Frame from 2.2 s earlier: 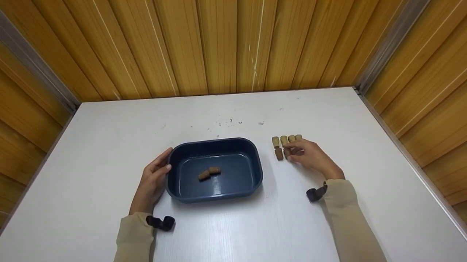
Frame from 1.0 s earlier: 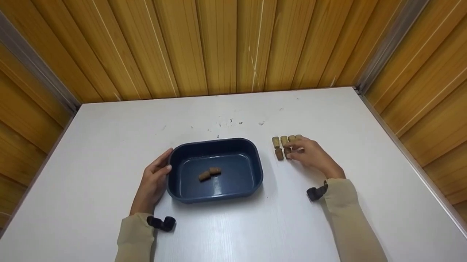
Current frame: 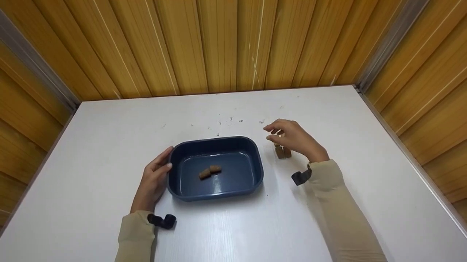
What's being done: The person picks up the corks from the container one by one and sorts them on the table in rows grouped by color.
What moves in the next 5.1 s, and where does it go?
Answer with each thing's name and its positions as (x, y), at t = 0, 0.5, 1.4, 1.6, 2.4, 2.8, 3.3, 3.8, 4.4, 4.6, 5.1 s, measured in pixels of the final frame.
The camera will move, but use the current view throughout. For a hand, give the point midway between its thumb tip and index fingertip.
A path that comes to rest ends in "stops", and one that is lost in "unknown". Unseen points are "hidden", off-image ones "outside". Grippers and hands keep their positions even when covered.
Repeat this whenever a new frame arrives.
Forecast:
dark brown cork: (215, 169) (215, 169) (215, 169) (215, 169) (214, 168) (213, 164) (216, 158) (224, 150) (243, 140) (252, 137) (275, 141)
right hand: (270, 137) (243, 142) (218, 164) (218, 167) (216, 172) (215, 167) (220, 162) (227, 153) (245, 143) (255, 141) (278, 144)

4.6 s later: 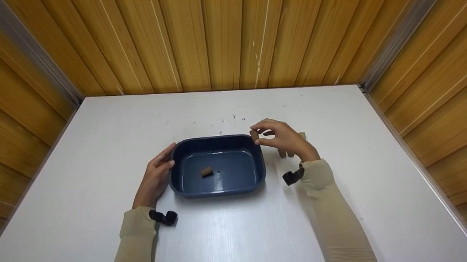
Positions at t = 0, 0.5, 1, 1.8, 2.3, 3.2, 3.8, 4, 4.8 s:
dark brown cork: (255, 135) (278, 140) (289, 143) (299, 146) stops
right hand: (258, 139) (281, 142) (292, 145) (304, 149) (302, 151) (303, 151) (298, 144) (296, 142) (270, 138)

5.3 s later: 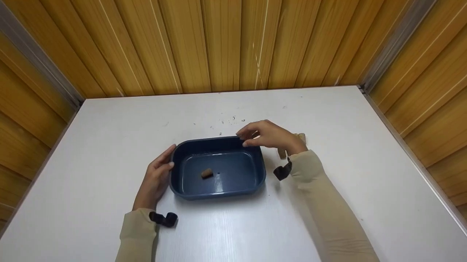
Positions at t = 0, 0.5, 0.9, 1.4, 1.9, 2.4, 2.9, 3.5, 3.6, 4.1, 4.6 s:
dark brown cork: (207, 173) (207, 173) (207, 173) (207, 173) (209, 171) (215, 161) (225, 149) (243, 141) (249, 141) (279, 142) (296, 142)
right hand: (245, 143) (224, 155) (216, 165) (211, 173) (214, 173) (220, 163) (232, 151) (250, 142) (256, 142) (285, 142) (301, 144)

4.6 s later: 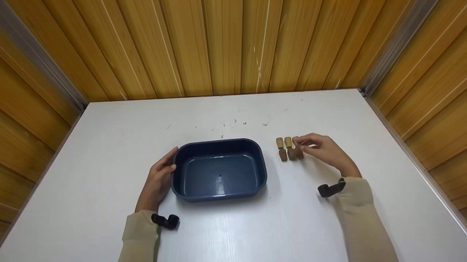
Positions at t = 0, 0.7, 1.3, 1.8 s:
dark brown cork: (297, 145) (307, 151) (307, 148) (308, 152)
right hand: (302, 146) (310, 149) (310, 146) (311, 150)

